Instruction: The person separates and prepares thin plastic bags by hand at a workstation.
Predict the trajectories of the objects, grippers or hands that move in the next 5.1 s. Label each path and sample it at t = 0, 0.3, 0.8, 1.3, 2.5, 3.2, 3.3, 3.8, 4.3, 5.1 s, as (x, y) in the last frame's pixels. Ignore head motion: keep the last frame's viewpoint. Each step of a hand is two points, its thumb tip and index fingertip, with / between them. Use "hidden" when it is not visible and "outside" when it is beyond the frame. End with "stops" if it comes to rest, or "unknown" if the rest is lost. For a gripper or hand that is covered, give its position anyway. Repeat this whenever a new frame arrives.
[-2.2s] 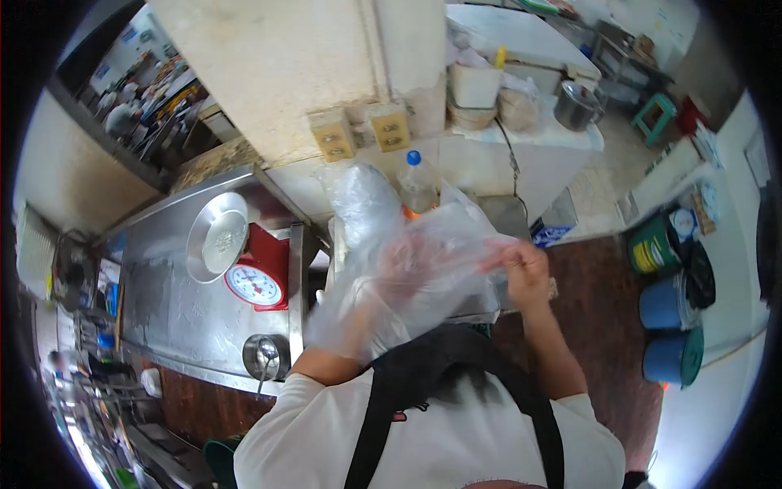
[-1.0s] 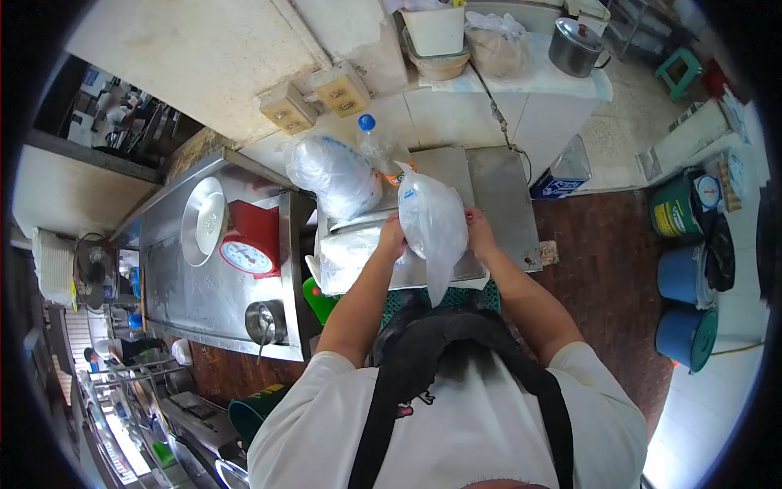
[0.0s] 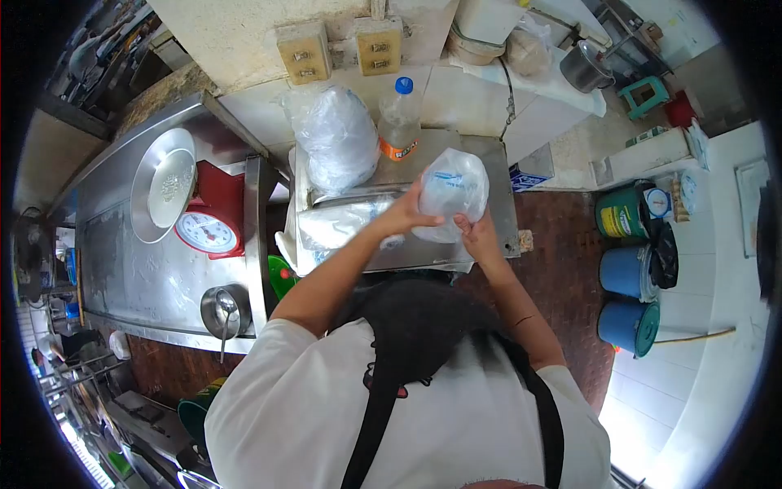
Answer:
clear pack of plastic bags: (345, 225) (348, 223) (375, 253) (393, 245) (396, 257) (351, 228) (345, 226) (366, 201) (389, 248) (351, 221)
thin plastic bag with blue print: hidden hidden hidden hidden (438, 245) (502, 211) (516, 201) (462, 270) (461, 263) (459, 253)
left hand: (440, 218)/(430, 171) (386, 242)/(383, 216) (385, 247)/(391, 228) (394, 238)/(392, 235) (400, 261)/(400, 239) (384, 247)/(366, 209) (372, 243)/(356, 210) (339, 226)/(341, 209) (388, 253)/(396, 218) (381, 241)/(378, 219)
right hand: (453, 218)/(470, 193) (492, 227)/(498, 202) (414, 243)/(414, 230) (432, 237)/(438, 227) (445, 245)/(445, 227) (576, 194)/(570, 188) (615, 197)/(605, 190) (474, 258)/(460, 222) (398, 245)/(389, 231) (460, 244)/(444, 223)

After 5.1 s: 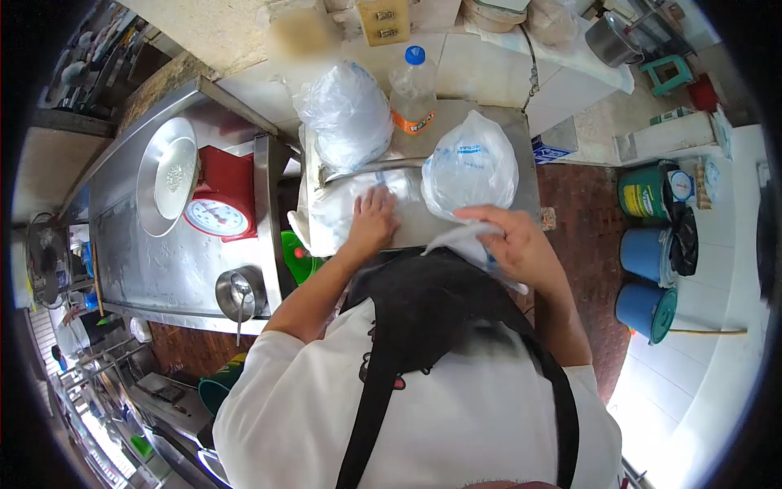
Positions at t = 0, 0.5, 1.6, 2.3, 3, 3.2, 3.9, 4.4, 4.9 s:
clear pack of plastic bags: (364, 199) (332, 206) (332, 206) (332, 206) (332, 206) (332, 206) (332, 206) (332, 206) hidden
thin plastic bag with blue print: (477, 244) (457, 195) (430, 230) (444, 219) (468, 193) (459, 193) (461, 173) (465, 174) (489, 158)
left hand: (396, 220)/(393, 197) (395, 187)/(403, 180) (414, 194)/(418, 156) (387, 157)/(414, 149) (441, 117)/(438, 122) (438, 142)/(439, 146) (416, 164)/(409, 152) (439, 207)/(430, 163) (411, 188)/(414, 140)
right hand: (478, 234)/(461, 211) (513, 162)/(496, 154) (464, 191)/(471, 185) (520, 171)/(517, 157) (553, 156)/(535, 134) (518, 181)/(512, 164) (516, 174)/(521, 156) (477, 201)/(506, 159) (445, 206)/(449, 171)

